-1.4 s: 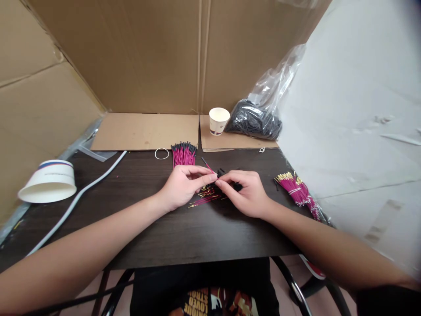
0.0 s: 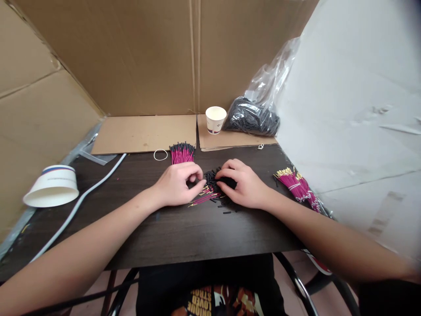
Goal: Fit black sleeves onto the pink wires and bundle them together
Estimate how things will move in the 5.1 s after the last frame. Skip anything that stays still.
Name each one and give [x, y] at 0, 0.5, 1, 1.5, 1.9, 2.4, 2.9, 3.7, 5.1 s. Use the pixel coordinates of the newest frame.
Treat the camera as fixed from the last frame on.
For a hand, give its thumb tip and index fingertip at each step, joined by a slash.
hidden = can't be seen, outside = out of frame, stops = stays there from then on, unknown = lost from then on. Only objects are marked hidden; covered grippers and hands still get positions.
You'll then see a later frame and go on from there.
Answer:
pink wire: hidden hidden hidden hidden hidden [225, 171] [215, 163] [217, 156] [216, 161]
black sleeve: hidden hidden hidden [210, 179] [207, 172] [207, 168] [203, 160] [208, 157] [211, 162]
left hand: [203, 181]/[199, 183] [212, 183]/[211, 182] [214, 186]/[212, 190] [211, 180]/[209, 182] [208, 174]/[206, 176] [207, 170]/[205, 172] [206, 160]/[202, 163] [209, 160]/[206, 162] [211, 162]/[209, 164]
right hand: [220, 183]/[215, 181] [218, 184]/[217, 185] [215, 188]/[215, 188] [224, 197]/[226, 198] [224, 196]/[223, 200] [224, 171]/[224, 173] [218, 163]/[216, 164] [219, 158]/[219, 161] [223, 162]/[222, 165]

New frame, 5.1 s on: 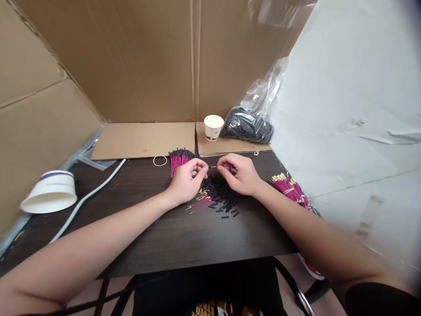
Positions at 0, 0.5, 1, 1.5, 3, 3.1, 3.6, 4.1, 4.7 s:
pink wire: [214, 167] [215, 169] [215, 170] [214, 170] [215, 165] [215, 165] [210, 162] [186, 156] hidden
black sleeve: [209, 168] [210, 169] [211, 170] [212, 170] [219, 157] [219, 157] [213, 154] [184, 146] hidden
left hand: [209, 168]/[208, 170] [209, 169]/[208, 170] [210, 170]/[209, 171] [210, 171]/[209, 170] [215, 177]/[212, 176] [215, 177]/[212, 178] [209, 172]/[206, 178] [185, 163]/[182, 169] [199, 167]/[194, 166]
right hand: [221, 168]/[220, 170] [219, 169]/[218, 172] [219, 170]/[218, 173] [218, 170]/[217, 173] [214, 166]/[216, 167] [214, 166]/[216, 167] [216, 167]/[217, 165] [217, 173]/[216, 173] [216, 175]/[215, 176]

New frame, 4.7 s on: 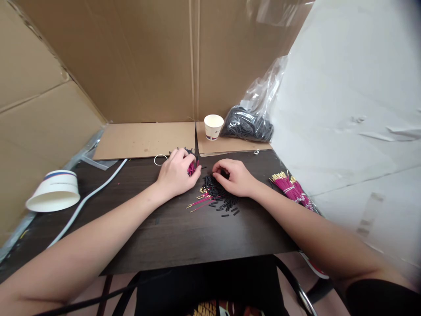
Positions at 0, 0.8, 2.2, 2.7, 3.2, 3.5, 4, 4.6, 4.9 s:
pink wire: hidden hidden hidden [222, 182] [218, 183] [218, 182] [218, 178] [218, 172] [216, 172]
left hand: [199, 166]/[194, 165] [194, 163]/[193, 163] [210, 188]/[213, 183] [212, 185]/[216, 184] [211, 184]/[213, 184] [210, 181]/[210, 181] [209, 174]/[209, 173] stops
right hand: [216, 174]/[215, 175] [215, 175]/[214, 177] [218, 194]/[213, 181] [229, 182]/[228, 183] [223, 184]/[219, 184] [223, 184]/[223, 186] [227, 181]/[227, 182] [220, 174]/[217, 177] [218, 173]/[214, 174]

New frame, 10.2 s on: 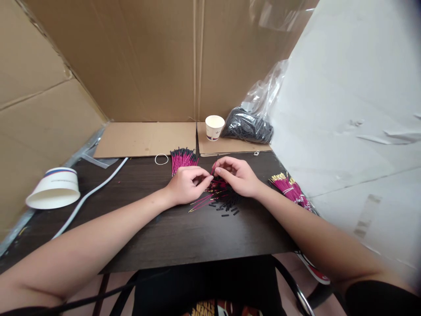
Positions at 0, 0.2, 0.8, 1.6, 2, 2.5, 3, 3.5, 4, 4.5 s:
pink wire: [214, 169] [203, 160] [196, 161] hidden hidden hidden hidden hidden hidden hidden
pink wire: hidden hidden hidden [219, 161] [217, 166] [217, 169] [216, 171] [216, 172] [215, 173] [215, 166]
left hand: [211, 177]/[209, 182] [204, 169]/[198, 178] [193, 169]/[188, 175] [208, 179]/[209, 179] [207, 177]/[207, 178] [206, 170]/[207, 172] [208, 171]/[209, 173] [209, 172]/[210, 174] [210, 173]/[210, 173] [208, 178]/[209, 172]
right hand: [215, 170]/[214, 171] [217, 174]/[216, 173] [218, 180]/[218, 180] [223, 164]/[224, 167] [222, 167]/[222, 169] [222, 169]/[224, 172] [220, 171]/[222, 174] [219, 173]/[220, 176] [218, 175]/[219, 175] [218, 167]/[218, 168]

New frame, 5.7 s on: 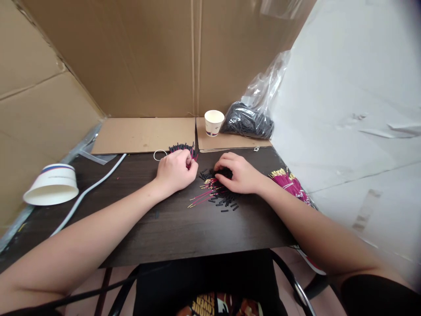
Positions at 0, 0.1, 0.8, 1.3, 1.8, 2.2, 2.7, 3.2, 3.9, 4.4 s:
pink wire: hidden hidden hidden [218, 178] [217, 179] [216, 179] [218, 165] [218, 167] stops
left hand: [191, 161]/[187, 167] [189, 162]/[185, 167] [199, 167]/[199, 166] [207, 171]/[206, 174] [206, 173]/[206, 178] [207, 170]/[208, 172] [203, 165]/[205, 168] [205, 167]/[207, 169] stops
right hand: [219, 176]/[217, 174] [219, 179]/[217, 177] [222, 177]/[221, 181] [225, 178]/[226, 179] [225, 179]/[225, 182] [223, 179]/[223, 183] [228, 168]/[229, 169] [228, 168]/[227, 170] [226, 170]/[226, 173] [225, 171]/[224, 174]

